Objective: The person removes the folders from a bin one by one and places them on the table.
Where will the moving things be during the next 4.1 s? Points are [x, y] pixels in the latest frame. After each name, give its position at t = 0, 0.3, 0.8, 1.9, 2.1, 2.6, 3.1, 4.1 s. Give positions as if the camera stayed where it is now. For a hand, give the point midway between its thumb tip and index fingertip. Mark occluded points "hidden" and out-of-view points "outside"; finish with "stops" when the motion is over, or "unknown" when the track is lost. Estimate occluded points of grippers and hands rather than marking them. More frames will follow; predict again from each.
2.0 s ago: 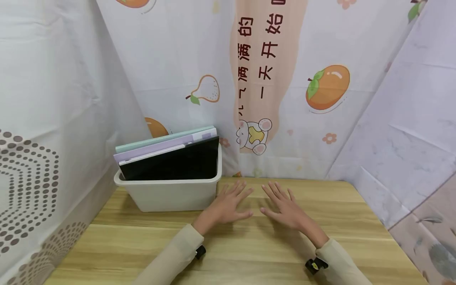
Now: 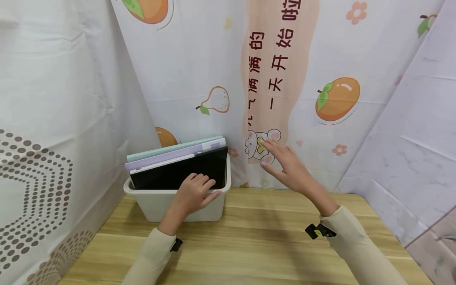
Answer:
black folder: [180, 174] [180, 174] [180, 174] [180, 174] [180, 174] [180, 175] [180, 175] [174, 163]
left hand: [215, 190] [210, 197] stops
right hand: [260, 154] [252, 145] [232, 146] [221, 147] [221, 148] [219, 151] [219, 152] [222, 131]

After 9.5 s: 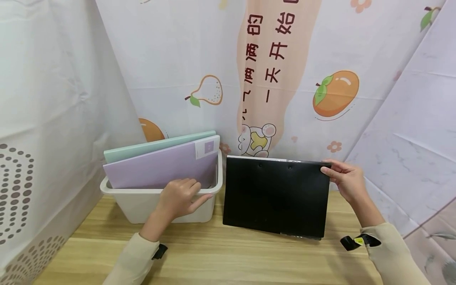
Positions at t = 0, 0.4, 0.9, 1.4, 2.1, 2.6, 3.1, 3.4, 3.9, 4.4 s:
black folder: [276, 197] [274, 198] [275, 200] [274, 200] [271, 197] [270, 195] [268, 194] [266, 192] [265, 194] [263, 195]
right hand: [323, 166] [321, 167] [319, 170] [314, 167] [308, 163] [307, 161] [304, 159] [301, 159] [300, 161] [295, 163]

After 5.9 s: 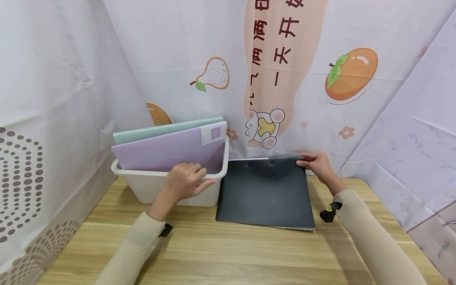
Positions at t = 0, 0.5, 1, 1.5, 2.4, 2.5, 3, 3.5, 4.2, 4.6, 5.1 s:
black folder: [265, 192] [265, 196] [265, 197] [265, 200] [264, 203] stops
right hand: [297, 159] [298, 164] [298, 167] [298, 170] [295, 173] [295, 174] [296, 174] [297, 174] [294, 177] stops

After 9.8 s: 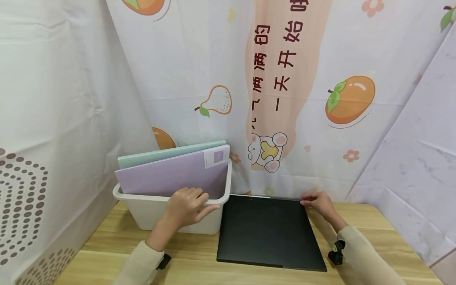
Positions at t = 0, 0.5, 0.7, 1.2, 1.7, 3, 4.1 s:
right hand: [301, 203] [303, 202] [304, 202] [300, 194] [282, 174] [229, 146] [225, 153]

